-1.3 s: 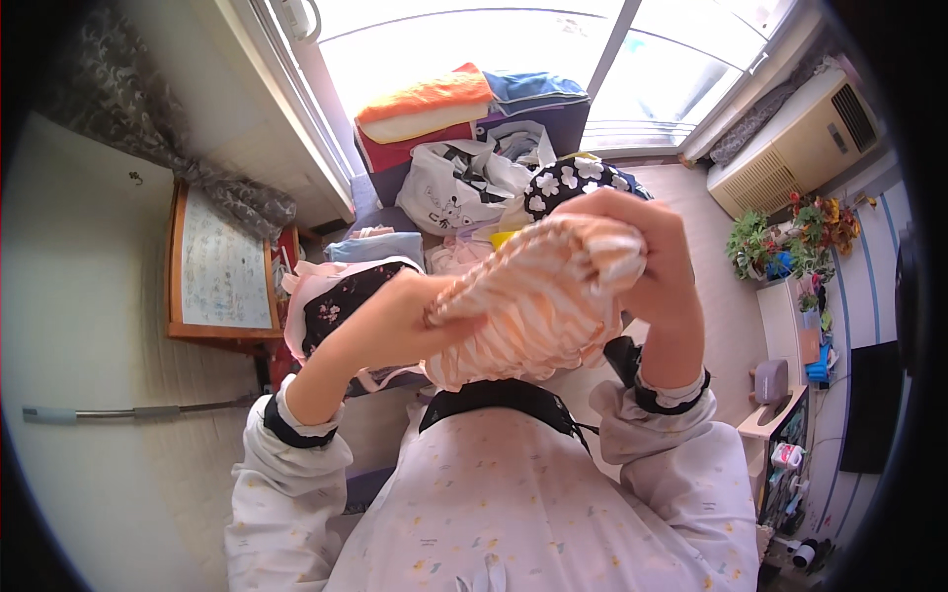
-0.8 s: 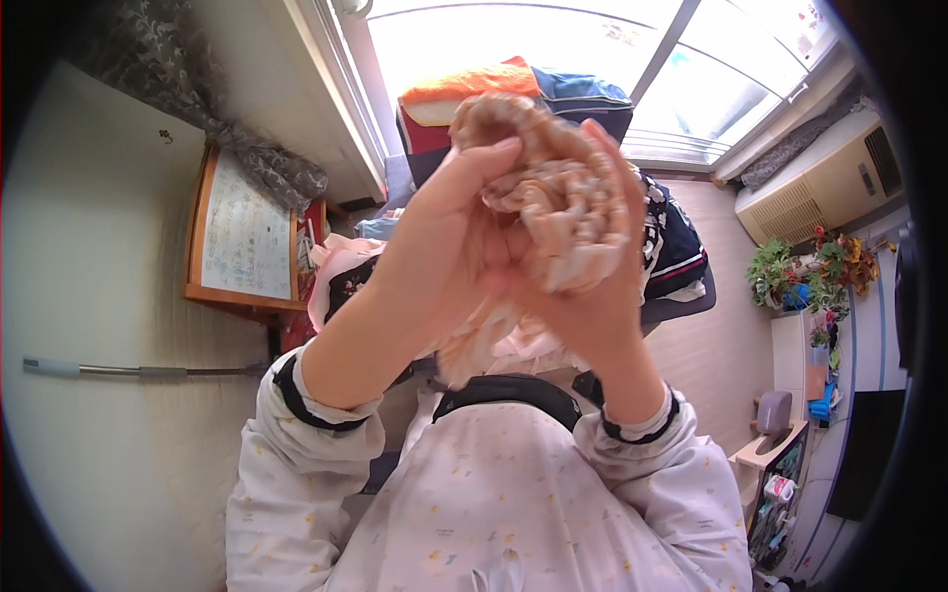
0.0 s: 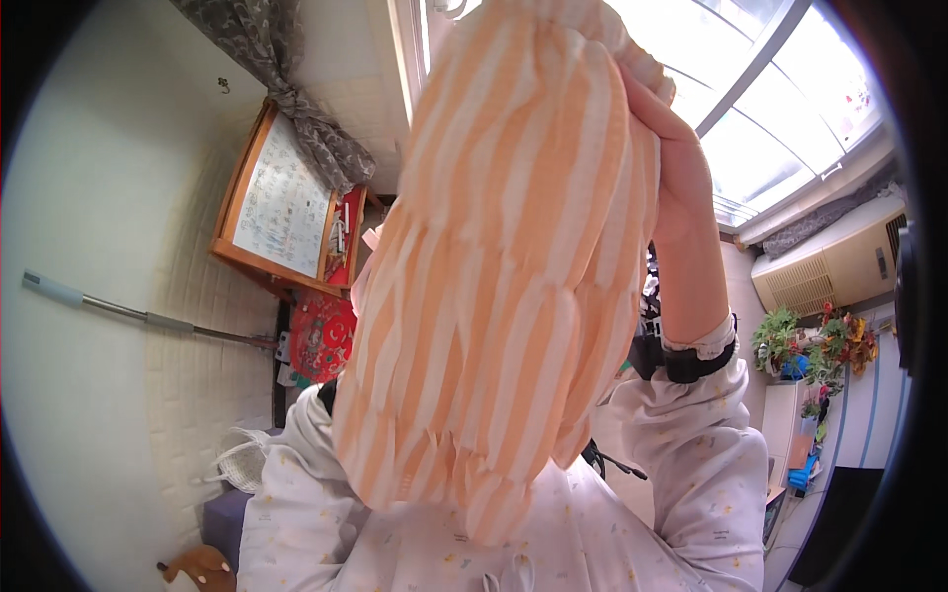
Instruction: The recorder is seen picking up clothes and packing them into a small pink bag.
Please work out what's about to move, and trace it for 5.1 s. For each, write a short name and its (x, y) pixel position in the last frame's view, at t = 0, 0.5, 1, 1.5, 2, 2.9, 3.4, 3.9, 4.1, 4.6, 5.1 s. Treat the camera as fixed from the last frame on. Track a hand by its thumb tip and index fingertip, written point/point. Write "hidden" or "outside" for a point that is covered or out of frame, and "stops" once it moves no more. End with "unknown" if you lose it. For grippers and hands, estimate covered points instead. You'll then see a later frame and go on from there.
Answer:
peach and white striped skirt: (501, 266) (454, 240) (390, 296) (421, 286) (428, 281) (428, 286) (424, 274) (420, 291) (421, 287) (439, 259) (447, 286)
black garment with white flowers: (650, 289) (650, 289) (650, 289) (650, 289) (650, 289) (650, 289) (650, 289) (650, 289) (650, 289) (650, 289) (663, 228)
left hand: (465, 316)/(468, 281) (421, 307)/(404, 266) (349, 271)/(368, 273) (435, 361)/(442, 328) (397, 294)/(404, 279) (424, 323)/(405, 277) (431, 339)/(438, 287) (408, 357)/(414, 293) (401, 352)/(407, 292) (439, 318)/(443, 287) (444, 325)/(431, 286)
right hand: (631, 75)/(582, 72) (574, 98)/(544, 96) (482, 277)/(486, 257) (498, 291)/(502, 278) (508, 289)/(511, 273) (491, 304)/(482, 292) (456, 325)/(436, 305) (473, 332)/(454, 278) (474, 333)/(463, 282) (478, 323)/(465, 300) (640, 303)/(655, 278)

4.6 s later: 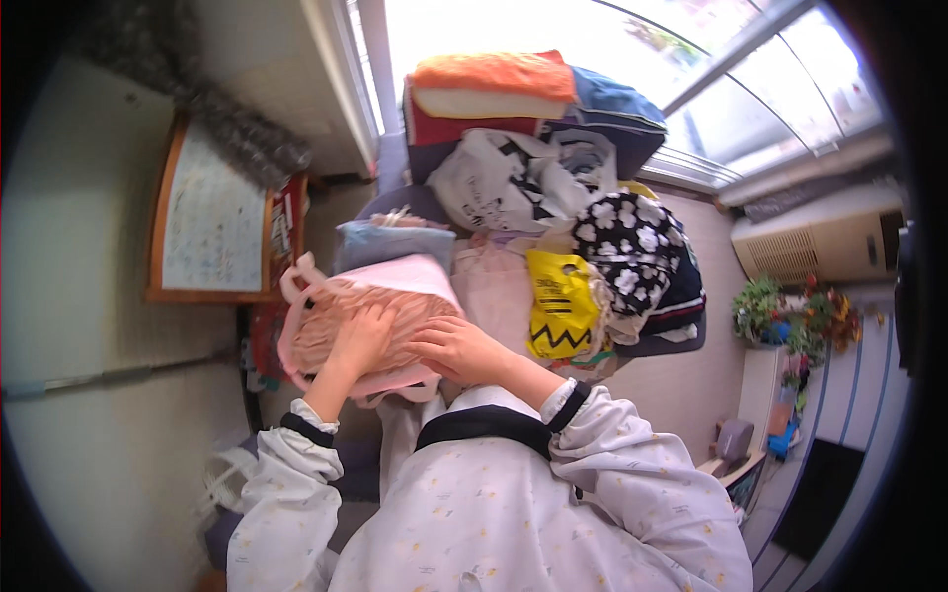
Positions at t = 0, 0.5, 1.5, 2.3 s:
peach and white striped skirt: (367, 329) (389, 328) (388, 333) (496, 332)
black garment with white flowers: (628, 247) (629, 243) (616, 246) (609, 347)
left hand: (390, 344)/(392, 307) (399, 344)/(381, 300) (372, 361)/(355, 329) (557, 322)/(570, 307)
right hand: (431, 359)/(414, 337) (618, 298)/(636, 271) (651, 244)/(667, 231) (557, 459)/(558, 450)

